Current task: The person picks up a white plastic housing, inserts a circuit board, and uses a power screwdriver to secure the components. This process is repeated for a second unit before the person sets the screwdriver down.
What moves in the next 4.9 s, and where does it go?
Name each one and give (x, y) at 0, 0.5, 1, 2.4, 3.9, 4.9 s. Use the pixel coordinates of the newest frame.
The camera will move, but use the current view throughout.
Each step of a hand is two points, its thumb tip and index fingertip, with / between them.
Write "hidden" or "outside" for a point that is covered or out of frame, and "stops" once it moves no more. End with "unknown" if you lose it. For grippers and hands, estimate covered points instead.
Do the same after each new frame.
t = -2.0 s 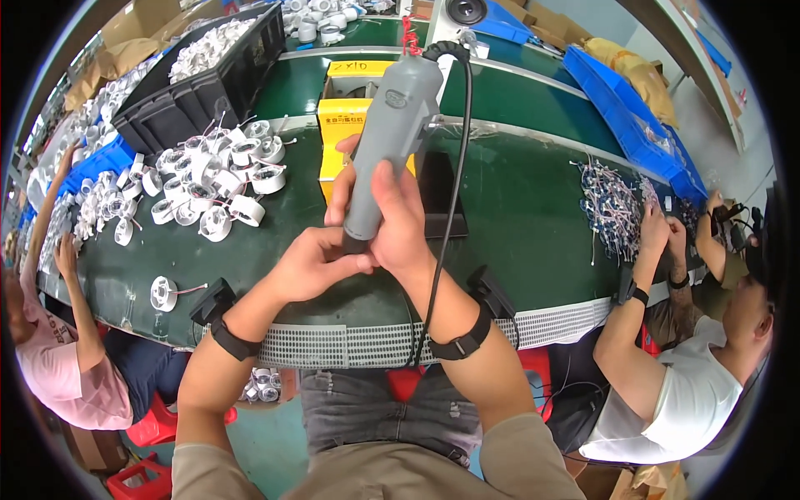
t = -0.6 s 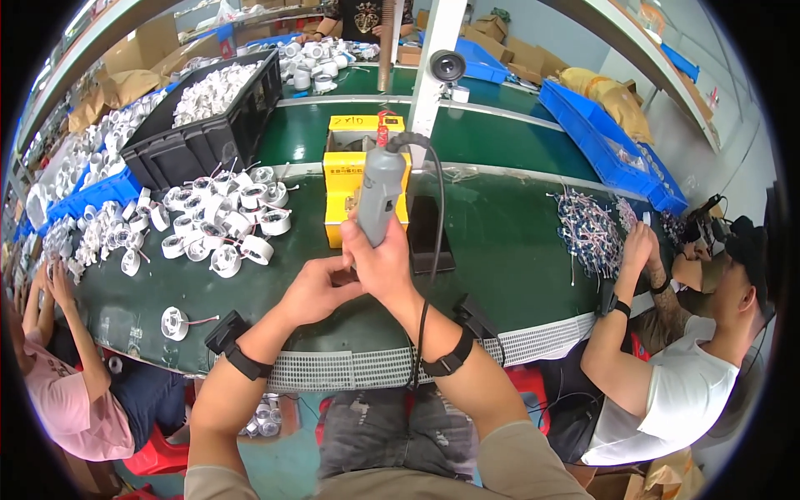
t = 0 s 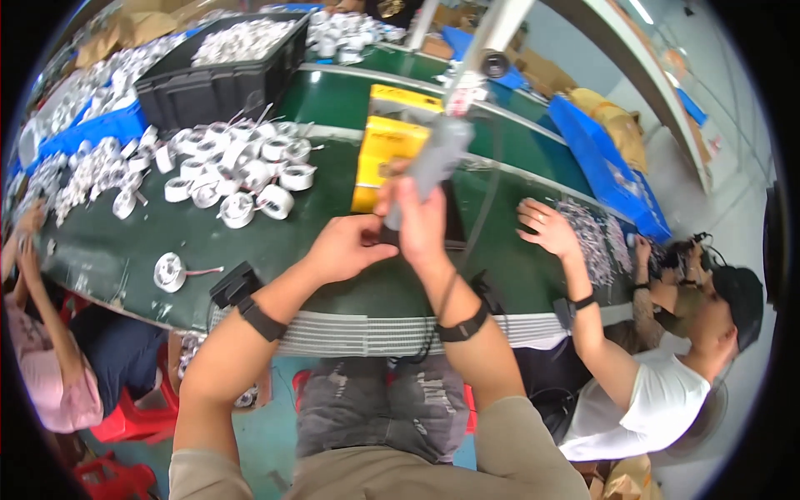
gray power screwdriver: (425, 172) (398, 152) (398, 152) (458, 116) (448, 170) (428, 164)
round white plastic housing: hidden (535, 215) (386, 260) (383, 255) (377, 257) (289, 171)
left hand: (389, 252)/(382, 241) (370, 239)/(344, 230) (394, 266)/(405, 247) (394, 257)/(401, 249) (388, 259)/(394, 249) (293, 185)/(286, 162)
right hand: (405, 177)/(397, 164) (525, 213)/(546, 211) (392, 266)/(408, 215) (434, 121)/(446, 116) (398, 189)/(409, 169) (397, 181)/(413, 165)

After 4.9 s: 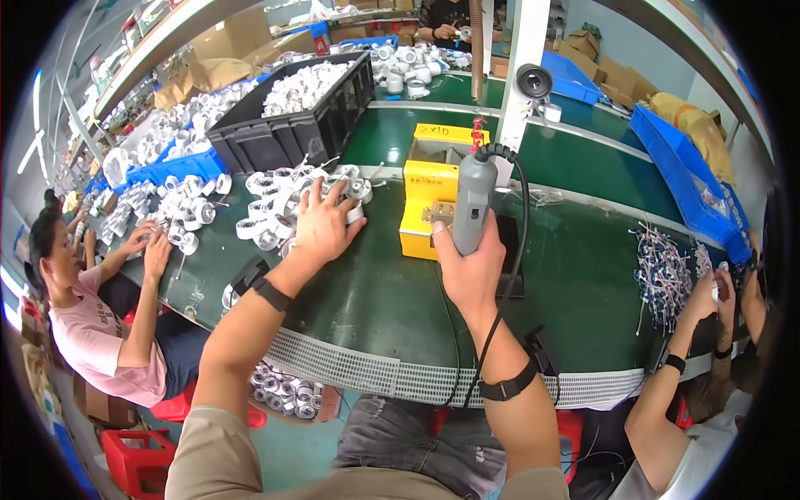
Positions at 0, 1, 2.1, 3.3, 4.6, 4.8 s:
gray power screwdriver: (472, 206) (411, 193) (408, 212) (455, 206) (532, 164) (523, 162)
round white plastic housing: (351, 211) hidden (326, 205) stops
round white plastic housing: hidden hidden hidden (568, 250) (440, 297) (441, 297)
left hand: (361, 223)/(354, 201) (362, 176)/(351, 165) (407, 275)/(413, 254) (445, 300)/(454, 289) (456, 301)/(473, 292) (456, 299)/(473, 292)
right hand: (441, 225)/(463, 206) (400, 231)/(419, 206) (398, 248)/(425, 216) (556, 260)/(588, 229) (479, 156)/(495, 140) (476, 156)/(491, 147)

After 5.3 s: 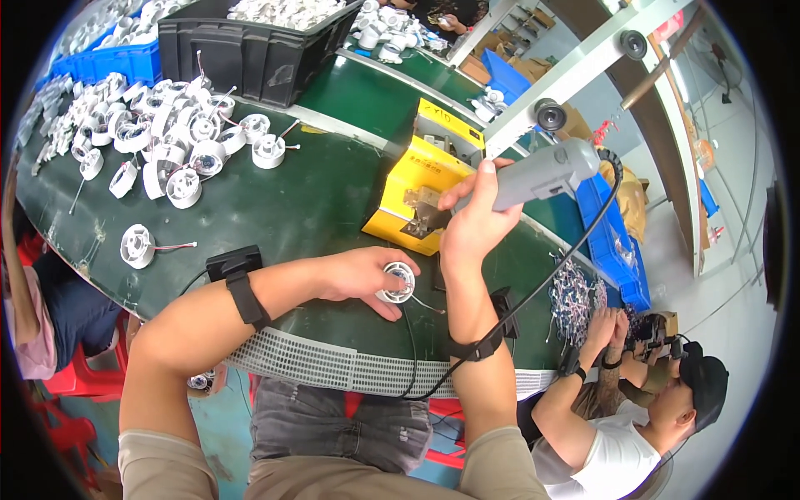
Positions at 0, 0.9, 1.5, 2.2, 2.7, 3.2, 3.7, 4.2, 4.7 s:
gray power screwdriver: (525, 181) (518, 238) (508, 235) (496, 223) (435, 187) (418, 189) (425, 199) (419, 190) (420, 193)
round white plastic housing: (395, 281) (392, 282) (391, 281) (264, 171) (253, 169) (243, 167) stops
left hand: (407, 285)/(417, 277) (406, 285)/(412, 276) (405, 285)/(411, 280) (260, 179)/(270, 154) (267, 158)/(271, 148) (305, 185)/(308, 180) (308, 193)/(311, 187) (303, 187)/(310, 178) (312, 193)/(321, 183)
right hand: (489, 162)/(495, 158) (474, 224)/(478, 205) (465, 226)/(468, 208) (456, 223)/(472, 210) (415, 217)/(445, 191) (399, 220)/(422, 194) (404, 223)/(432, 201) (402, 219)/(421, 201) (400, 225)/(417, 208)

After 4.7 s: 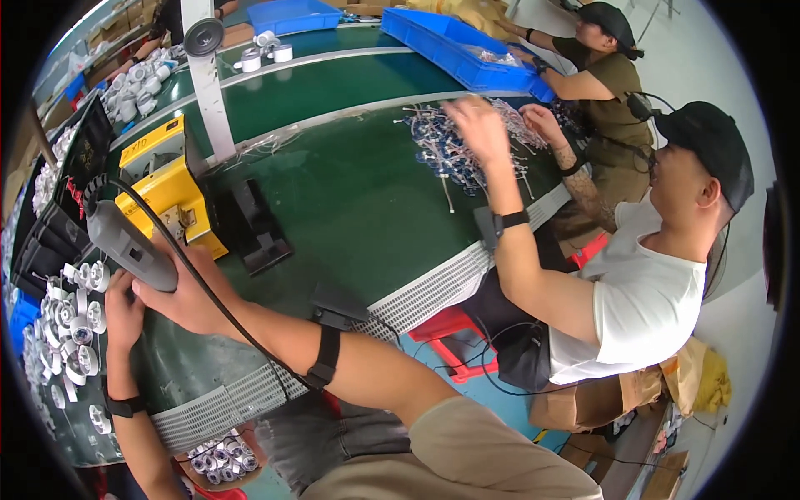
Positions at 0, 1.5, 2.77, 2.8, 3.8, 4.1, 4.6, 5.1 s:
gray power screwdriver: (131, 247) (133, 224) (133, 224) (133, 224) (133, 224) (133, 224) (145, 187) (157, 159)
round white plastic housing: hidden (225, 324) (206, 312) (206, 312) (204, 306) (209, 310) (225, 306) (227, 311)
left hand: (141, 287)/(140, 274) (203, 309)/(235, 285) (193, 295)/(221, 279) (192, 295)/(220, 279) (210, 312)/(207, 282) (217, 312)/(211, 286) (228, 305)/(238, 287) (229, 312)/(240, 293)
right hand: (141, 284)/(148, 254) (244, 350)/(188, 295) (217, 315)/(205, 296) (217, 314)/(204, 295) (219, 305)/(209, 275) (219, 300)/(211, 274) (150, 210)/(166, 147) (158, 158)/(169, 128)

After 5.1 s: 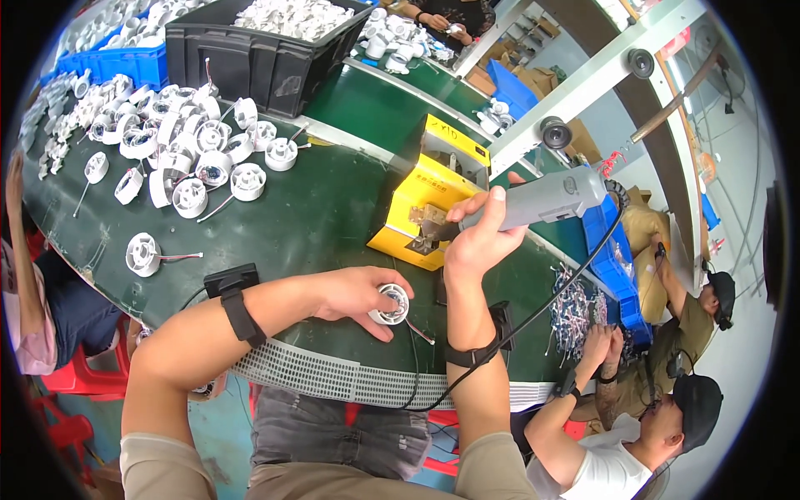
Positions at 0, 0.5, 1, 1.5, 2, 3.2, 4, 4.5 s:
gray power screwdriver: (525, 206) (520, 216) (518, 255) (508, 250) (503, 246) (489, 225) (412, 199) (399, 199)
round white plastic housing: (389, 304) (387, 303) (384, 305) (384, 305) (384, 304) (293, 181) hidden hidden
left hand: (397, 308)/(410, 300) (395, 307)/(408, 299) (396, 309)/(402, 301) (396, 308)/(403, 303) (395, 307)/(402, 304) (295, 190)/(316, 168) (311, 199)/(317, 191) (332, 227)/(344, 219)
right hand: (499, 187)/(509, 172) (484, 202)/(493, 186) (468, 251)/(473, 223) (460, 245)/(466, 220) (453, 245)/(459, 221) (434, 235)/(453, 212) (382, 233)/(403, 212) (376, 229)/(392, 209)

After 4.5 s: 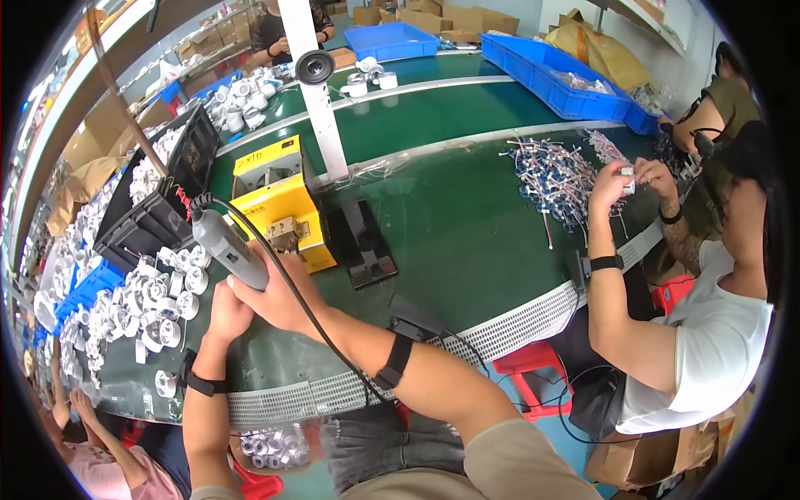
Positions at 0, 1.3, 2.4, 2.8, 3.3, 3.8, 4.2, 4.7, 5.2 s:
gray power screwdriver: (230, 250) (236, 247) (205, 252) (206, 250) (208, 248) (213, 250) (222, 253) (232, 250) (240, 239)
left hand: (253, 289)/(257, 277) (262, 300)/(262, 287) (255, 289)/(246, 264) (257, 290)/(252, 269) (261, 294)/(255, 268) (262, 292)/(257, 270) (263, 292)/(260, 275) (262, 293)/(263, 279) (271, 301)/(270, 294)

